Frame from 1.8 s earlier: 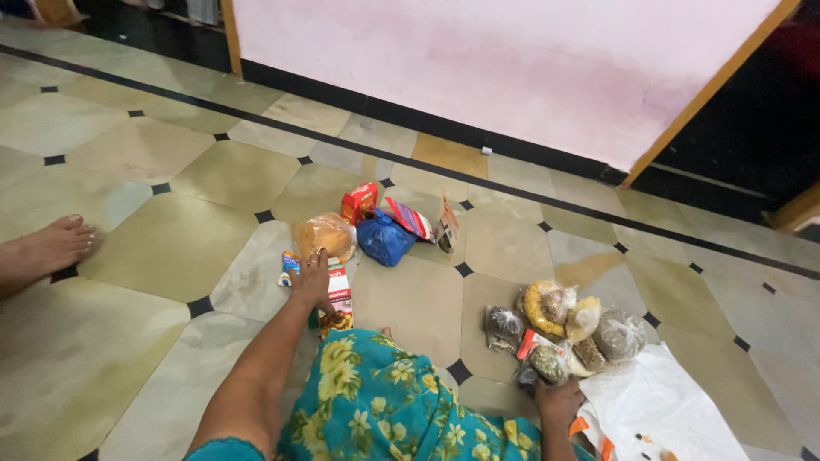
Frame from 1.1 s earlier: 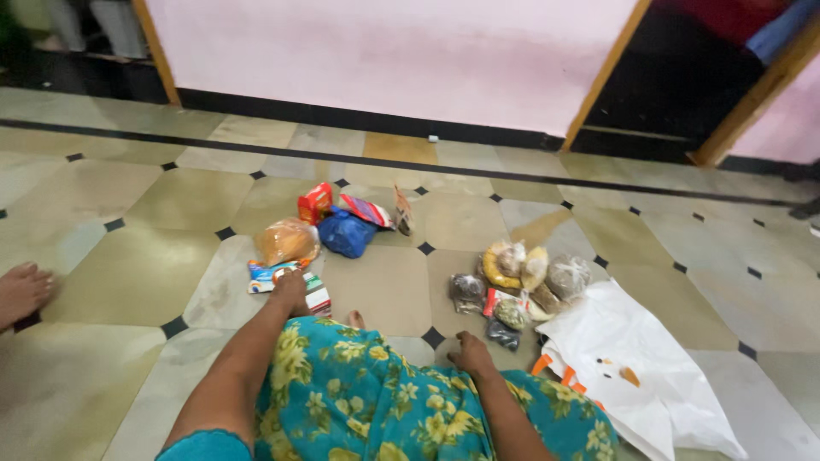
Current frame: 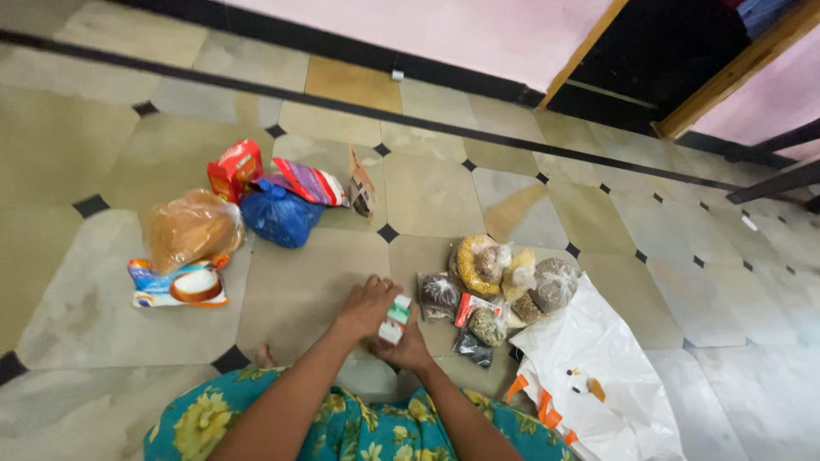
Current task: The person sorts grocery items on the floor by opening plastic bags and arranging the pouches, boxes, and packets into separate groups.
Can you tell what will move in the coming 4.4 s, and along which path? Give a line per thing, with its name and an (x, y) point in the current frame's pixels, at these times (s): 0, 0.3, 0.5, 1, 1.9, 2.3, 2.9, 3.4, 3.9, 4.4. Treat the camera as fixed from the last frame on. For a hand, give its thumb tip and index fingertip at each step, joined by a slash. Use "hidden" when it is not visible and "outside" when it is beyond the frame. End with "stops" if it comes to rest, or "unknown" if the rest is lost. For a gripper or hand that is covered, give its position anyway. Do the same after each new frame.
bunch of small spice boxes: (396, 320) (417, 252) (439, 232) (436, 240) stops
orange and white chia seed pouch: (361, 184) (361, 184) (361, 184) (361, 184) (336, 184) (334, 190) (376, 232) (354, 253) (363, 253) (392, 314)
red and purple flat packets: (309, 182) (309, 182) (309, 182) (309, 182) (298, 190) (291, 189) (346, 241) (334, 260) (343, 258) (395, 275)
left hand: (381, 347)/(397, 298) (379, 281)/(373, 240) (379, 290)/(367, 255) (379, 294)/(366, 273) (379, 325)/(373, 314) (383, 328)/(378, 313) (371, 248)/(338, 246) (356, 274)/(340, 269) (352, 269)/(357, 267) (369, 279)/(373, 283)
right hand: (370, 346)/(402, 300) (390, 272)/(432, 252) (418, 247)/(465, 241) (417, 251)/(477, 251) (315, 225)/(318, 187) (300, 215)/(305, 193) (376, 248)/(376, 242) (355, 215)/(353, 212) (337, 195)/(334, 194) (415, 281)/(415, 282)

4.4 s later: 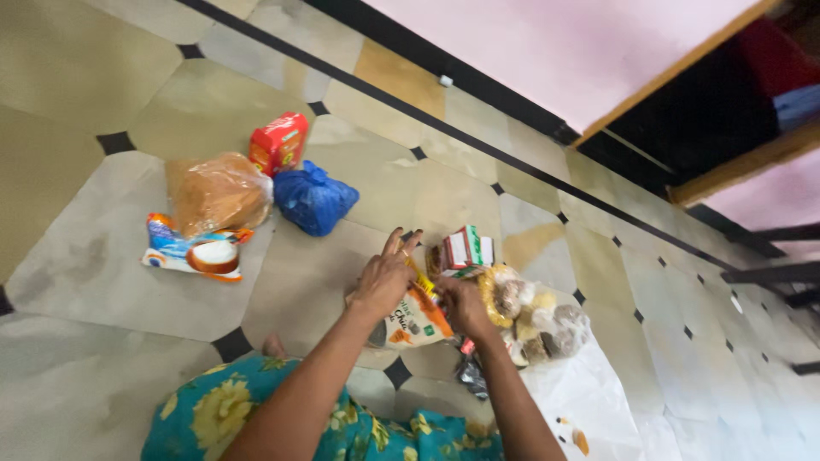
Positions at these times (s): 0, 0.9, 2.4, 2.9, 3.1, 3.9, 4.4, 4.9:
orange and white chia seed pouch: (407, 318) (408, 323) (430, 344) (443, 321) (552, 269) (541, 267) (538, 256) (550, 255)
red and purple flat packets: (424, 280) (399, 276) hidden (466, 285) (600, 239) (570, 240) (557, 240) (561, 238)
left hand: (403, 281)/(405, 286) (402, 294)/(353, 258) (417, 318)/(421, 302) (439, 281)/(432, 246) (411, 250)/(403, 235) (410, 274)/(414, 267) (409, 283)/(414, 273) (397, 318)/(393, 315)
right hand: (442, 291)/(442, 292) (423, 327)/(424, 318) (469, 325)/(455, 298) (485, 310)/(488, 308) (605, 270)/(611, 287) (561, 264)/(569, 265) (539, 260)/(577, 251) (332, 206)/(344, 157)

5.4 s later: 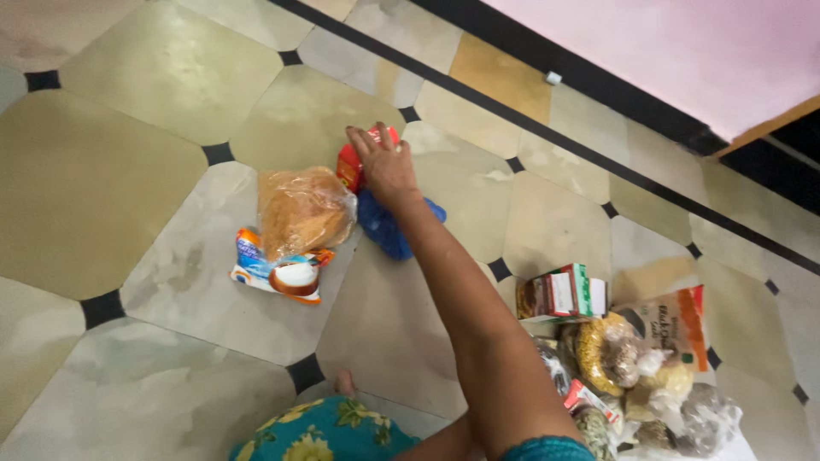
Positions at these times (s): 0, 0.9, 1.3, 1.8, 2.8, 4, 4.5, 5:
red carton: (363, 156) (613, 268) (613, 286) (624, 296) stops
blue and orange salt packet: (279, 270) (279, 270) (279, 270) (279, 270) (383, 326) outside outside (600, 452)
white bag with orange handles: (711, 448) (711, 448) (711, 448) (711, 448) (711, 448) outside outside outside
left hand: (482, 391)/(477, 380) (498, 416)/(491, 399) (496, 411)/(491, 396) (506, 406)/(501, 398) outside/(508, 445) (499, 440)/(480, 421) (494, 438)/(477, 418) (351, 242)/(318, 202)
right hand: (368, 168)/(350, 126) (626, 276)/(639, 250) (628, 304)/(625, 265) (482, 230)/(481, 204) (397, 356)/(390, 309) outside outside/(665, 451) (610, 455)/(623, 454)

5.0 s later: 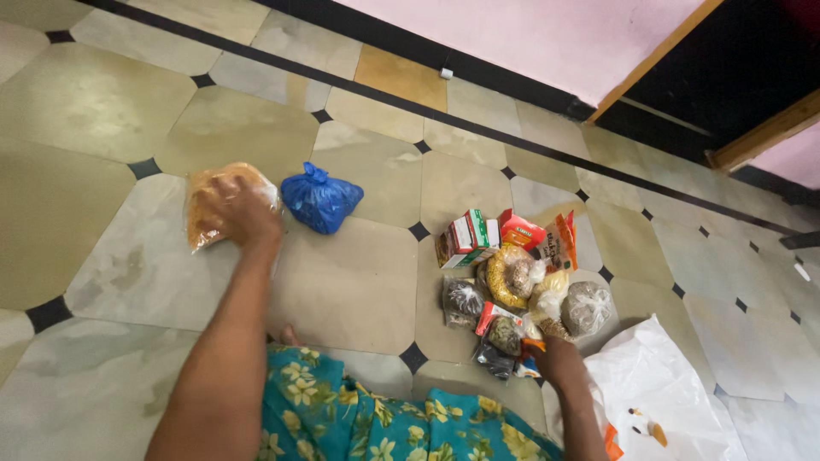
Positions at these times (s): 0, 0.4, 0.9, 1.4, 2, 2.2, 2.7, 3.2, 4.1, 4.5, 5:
blue and orange salt packet: (530, 357) (549, 356) stops
clear bag of brown grain: (231, 202) (256, 186) (253, 179) (369, 190) (610, 326) (674, 359) (640, 385) (609, 382) stops
blue plastic bag: (320, 200) (320, 200) (320, 200) (320, 200) (320, 200) (320, 200) (320, 200) (338, 189) (396, 283) (414, 297) (403, 306)
left hand: (275, 207)/(238, 175) (272, 217)/(231, 182) (266, 214)/(226, 201) (375, 231)/(353, 218) (586, 374)/(623, 346) (643, 404)/(695, 396) (411, 257)/(421, 235) (348, 201)/(313, 162) (412, 292)/(397, 263) (402, 295)/(407, 288) (419, 289)/(416, 278)
right hand: (528, 348)/(541, 348) (465, 351)/(469, 340) (454, 349)/(456, 338) (499, 326)/(494, 307) (644, 381)/(625, 342) (695, 418)/(676, 374) (682, 415)/(672, 386) (629, 378)/(616, 354) (516, 318)/(513, 310) (442, 330)/(454, 306) (427, 311)/(434, 296)

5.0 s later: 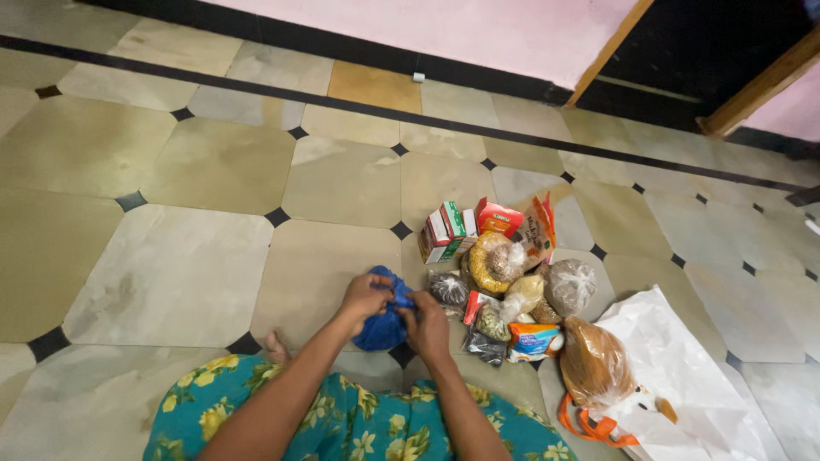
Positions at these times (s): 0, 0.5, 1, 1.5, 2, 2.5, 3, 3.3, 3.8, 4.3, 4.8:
blue plastic bag: (383, 314) (394, 295) (400, 300) (400, 299) (404, 302) (405, 297) (397, 292) (399, 284) (407, 290) (409, 254) (401, 248)
left hand: (392, 293)/(389, 284) (398, 297)/(405, 287) (405, 315)/(401, 289) (405, 301)/(402, 292) (403, 301)/(400, 292) (390, 271)/(394, 271) (404, 324)/(400, 299) (409, 312)/(404, 296) (394, 286)/(389, 272) (402, 268)/(399, 266) (389, 252)/(383, 262)
right hand: (398, 312)/(403, 297) (418, 293)/(425, 286) (414, 300)/(415, 296) (421, 298)/(428, 290) (420, 297)/(425, 289) (420, 296)/(419, 287) (408, 306)/(415, 291) (458, 278)/(464, 284) (404, 313)/(414, 295) (460, 275)/(460, 259) (397, 318)/(402, 304)

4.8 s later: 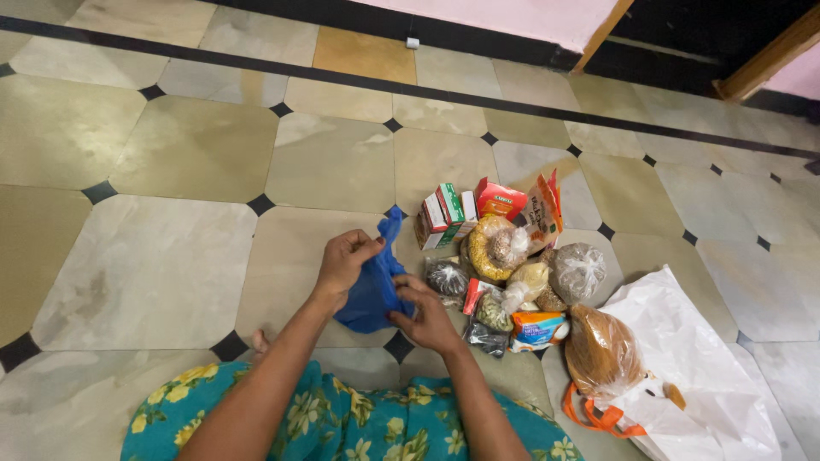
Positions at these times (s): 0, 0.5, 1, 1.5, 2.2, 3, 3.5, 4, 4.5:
blue plastic bag: (373, 288) (355, 317) (364, 283) (367, 279) (366, 288) (381, 292) stops
left hand: (380, 243)/(373, 255) (372, 273)/(375, 287) (348, 283)/(385, 244) (370, 261)/(373, 239) (366, 275)/(370, 270) (364, 311)/(370, 273) (367, 308)/(373, 277) (368, 310)/(373, 274) (371, 316)/(369, 281)
right hand: (389, 315)/(395, 300) (376, 323)/(367, 324) (402, 316)/(433, 262) (452, 281)/(448, 280) (408, 291)/(409, 281) (404, 298)/(401, 296) (406, 297)/(403, 299) (404, 296)/(407, 296) (397, 303)/(403, 299)

